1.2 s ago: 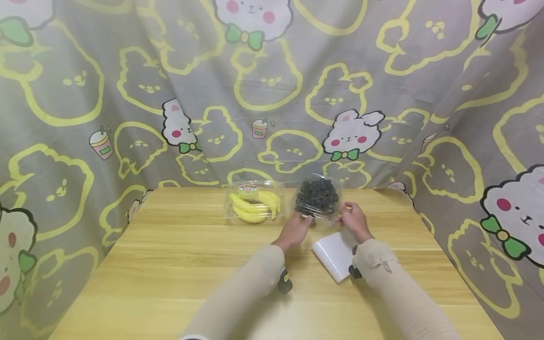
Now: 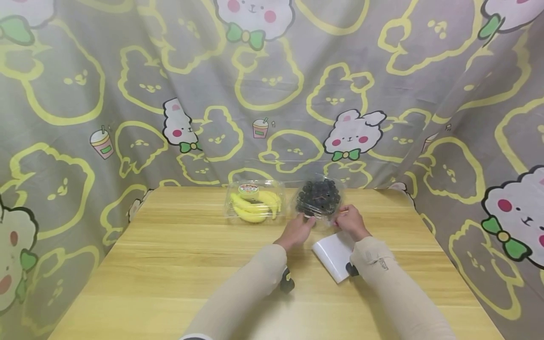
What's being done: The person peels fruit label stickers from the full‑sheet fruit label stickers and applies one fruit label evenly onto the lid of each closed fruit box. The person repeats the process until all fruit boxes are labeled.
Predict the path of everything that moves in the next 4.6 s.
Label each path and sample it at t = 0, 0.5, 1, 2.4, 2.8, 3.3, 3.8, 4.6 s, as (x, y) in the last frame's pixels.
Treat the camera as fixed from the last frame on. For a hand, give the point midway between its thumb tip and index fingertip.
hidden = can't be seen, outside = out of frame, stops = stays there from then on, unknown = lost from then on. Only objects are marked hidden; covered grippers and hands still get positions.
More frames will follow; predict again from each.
right hand: (340, 217) (335, 220) (340, 214) (353, 212) (357, 205) (354, 205) (355, 207) (356, 209)

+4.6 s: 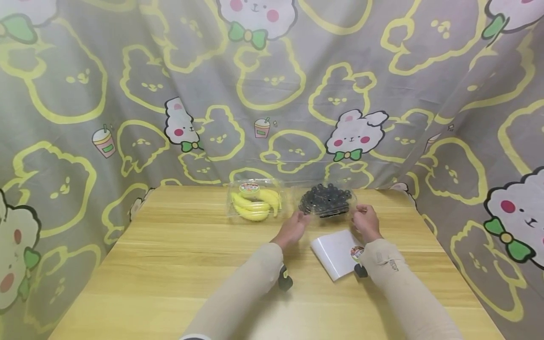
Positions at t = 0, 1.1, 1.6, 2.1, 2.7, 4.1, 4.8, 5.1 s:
left hand: (308, 214) (301, 209) (295, 211) (297, 214) (300, 212) (301, 209) stops

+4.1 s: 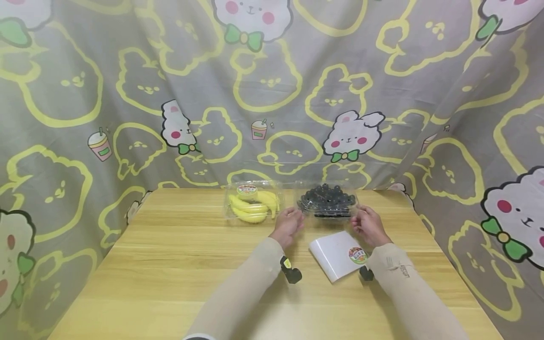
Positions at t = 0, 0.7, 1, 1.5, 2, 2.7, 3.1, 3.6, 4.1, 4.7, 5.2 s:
clear plastic box of dark grapes: (327, 202) (327, 200) (326, 200) (325, 200) (322, 200) (319, 202) (316, 204) (315, 206) (314, 208) (313, 210) (311, 215)
left hand: (298, 211) (298, 209) (297, 209) (294, 210) (290, 211) (286, 214) (282, 215) (280, 218) (278, 222) (277, 226) (275, 231)
right hand: (358, 211) (361, 209) (361, 209) (360, 208) (355, 209) (353, 212) (351, 213) (351, 216) (350, 218) (351, 223) (350, 228)

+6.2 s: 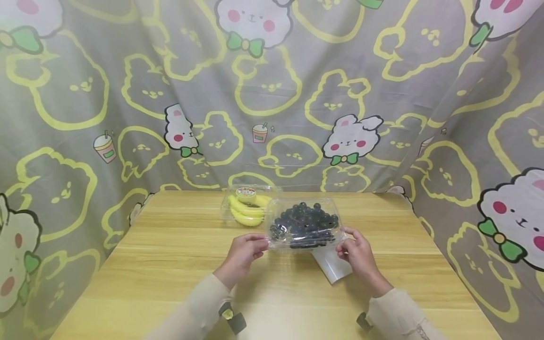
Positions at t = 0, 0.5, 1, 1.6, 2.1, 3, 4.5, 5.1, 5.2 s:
clear plastic box of dark grapes: (304, 224) (298, 226) (293, 230) (288, 232) (282, 236) (277, 238) stops
left hand: (268, 242) (261, 243) (254, 248) (247, 252) (242, 257) (240, 258) (239, 251) stops
right hand: (343, 238) (337, 240) (331, 244) (326, 247) (321, 252) (314, 252) (311, 250) stops

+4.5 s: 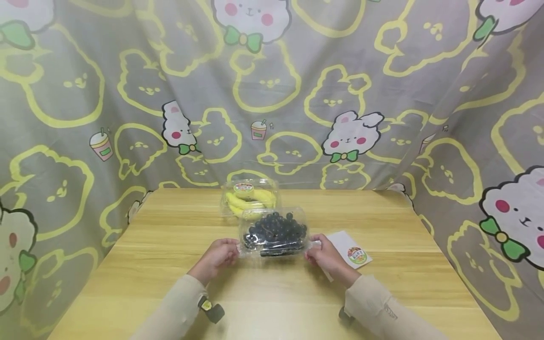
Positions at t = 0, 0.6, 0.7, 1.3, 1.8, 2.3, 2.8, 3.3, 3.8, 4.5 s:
left hand: (238, 250) (237, 252) (237, 252) (237, 253) (236, 251) (238, 240) (253, 236) (282, 239) (311, 250) (334, 268)
right hand: (310, 249) (309, 252) (309, 252) (309, 252) (309, 252) (312, 251) (318, 249) (326, 247) (335, 246) (346, 245)

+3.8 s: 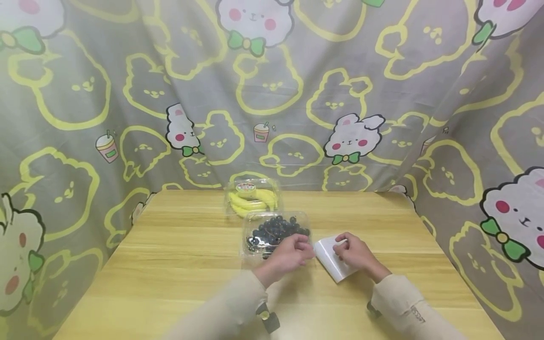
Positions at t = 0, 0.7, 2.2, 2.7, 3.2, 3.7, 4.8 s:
left hand: (314, 250) (337, 268) (345, 261) (341, 261) (339, 261) (344, 251) (340, 256)
right hand: (337, 247) (348, 246) (352, 250) (349, 251) stops

